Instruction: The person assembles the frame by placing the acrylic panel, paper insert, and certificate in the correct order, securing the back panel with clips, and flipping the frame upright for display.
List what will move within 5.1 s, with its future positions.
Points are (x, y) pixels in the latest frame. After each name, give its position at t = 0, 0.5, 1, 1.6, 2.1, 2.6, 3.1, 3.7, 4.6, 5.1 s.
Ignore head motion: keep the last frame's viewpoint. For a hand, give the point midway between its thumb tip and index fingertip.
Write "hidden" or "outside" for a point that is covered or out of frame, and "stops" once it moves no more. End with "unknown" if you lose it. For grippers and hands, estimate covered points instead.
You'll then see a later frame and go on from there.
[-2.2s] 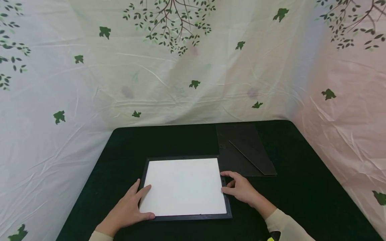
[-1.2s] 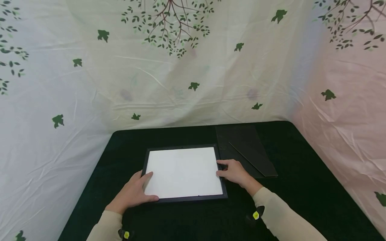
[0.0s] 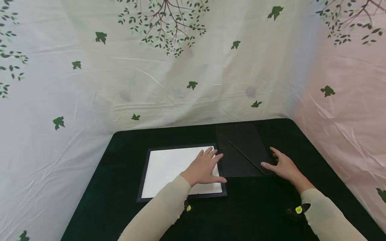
black back panel with stand: (244, 149) (244, 149) (244, 149) (243, 148) (242, 148) (247, 147) (231, 141) (214, 139) (206, 140) (208, 139)
left hand: (224, 167) (236, 171) (235, 170) (234, 168) (234, 168) (231, 167) (201, 156) (201, 157) (201, 158) (189, 153)
right hand: (266, 154) (262, 160) (259, 162) (266, 151) (263, 153) (268, 152) (252, 152) (225, 154) (218, 152) (253, 137)

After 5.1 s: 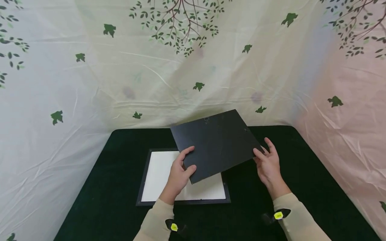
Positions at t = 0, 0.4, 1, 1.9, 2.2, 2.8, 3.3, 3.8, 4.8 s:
black back panel with stand: (215, 143) (215, 146) (215, 155) (196, 169) (194, 170) (192, 171) (192, 172) (187, 173) (186, 173)
left hand: (195, 156) (185, 151) (181, 155) (168, 171) (166, 173) (165, 174) stops
right hand: (260, 143) (262, 145) (254, 156) (229, 169) (226, 170) (224, 172) (223, 171) (221, 172) (221, 174)

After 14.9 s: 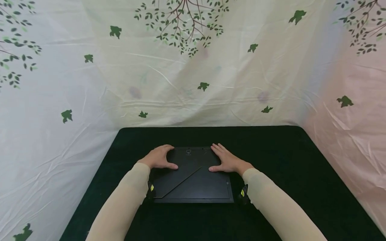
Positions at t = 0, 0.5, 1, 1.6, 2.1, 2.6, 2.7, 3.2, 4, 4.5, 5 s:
left hand: (176, 157) (176, 157) (176, 158) (177, 159) (174, 160) (166, 164) (166, 164) unknown

